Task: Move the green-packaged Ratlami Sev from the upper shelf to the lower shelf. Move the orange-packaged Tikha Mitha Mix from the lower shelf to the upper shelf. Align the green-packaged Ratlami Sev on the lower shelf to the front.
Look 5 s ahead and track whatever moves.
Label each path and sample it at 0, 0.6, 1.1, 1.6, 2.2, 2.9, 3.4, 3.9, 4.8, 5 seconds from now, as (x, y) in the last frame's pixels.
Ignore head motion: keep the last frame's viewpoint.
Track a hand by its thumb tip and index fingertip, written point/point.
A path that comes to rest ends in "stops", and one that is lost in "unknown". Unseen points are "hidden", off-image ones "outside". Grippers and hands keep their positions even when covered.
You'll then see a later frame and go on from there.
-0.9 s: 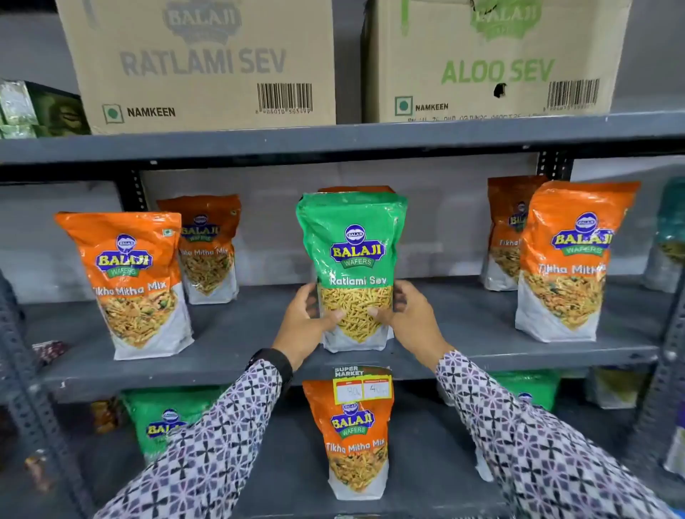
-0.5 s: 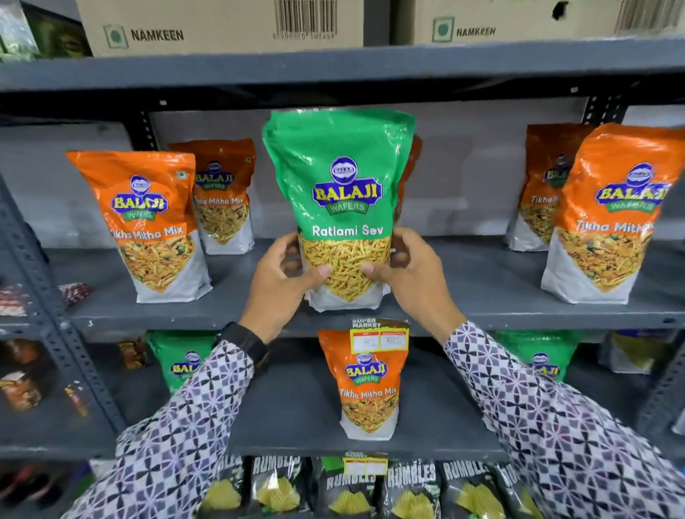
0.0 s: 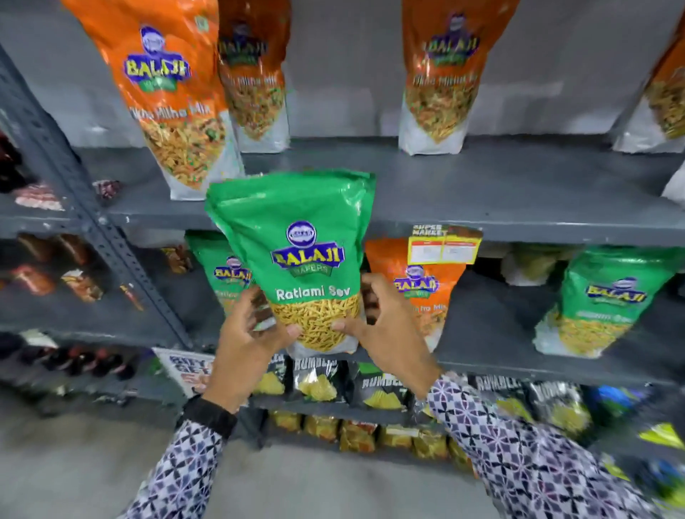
green Balaji Ratlami Sev pouch: (305, 262) (316, 281) (319, 278) (329, 288) (329, 288) (329, 288) (329, 288) (329, 288) (323, 287) (339, 287)
orange Balaji Tikha Mitha Mix pouch: (416, 293) (416, 293) (416, 293) (414, 294) (417, 329) (470, 150) (447, 73) (436, 87) (437, 101) (437, 101)
left hand: (302, 327)/(277, 284) (314, 321)/(296, 301) (309, 329)/(296, 312) (407, 322)/(386, 296) (406, 364)/(397, 350) (438, 230)/(433, 210) (432, 117)/(429, 99) (417, 128)/(407, 111) (317, 309)/(301, 298) (332, 311)/(320, 300)
right hand: (328, 321)/(349, 283) (340, 322)/(347, 300) (351, 327)/(364, 295) (426, 324)/(445, 299) (431, 368)/(440, 344) (496, 240)/(516, 198) (470, 122)/(481, 96) (468, 131)/(498, 97) (339, 320)/(350, 294) (356, 317)/(360, 297)

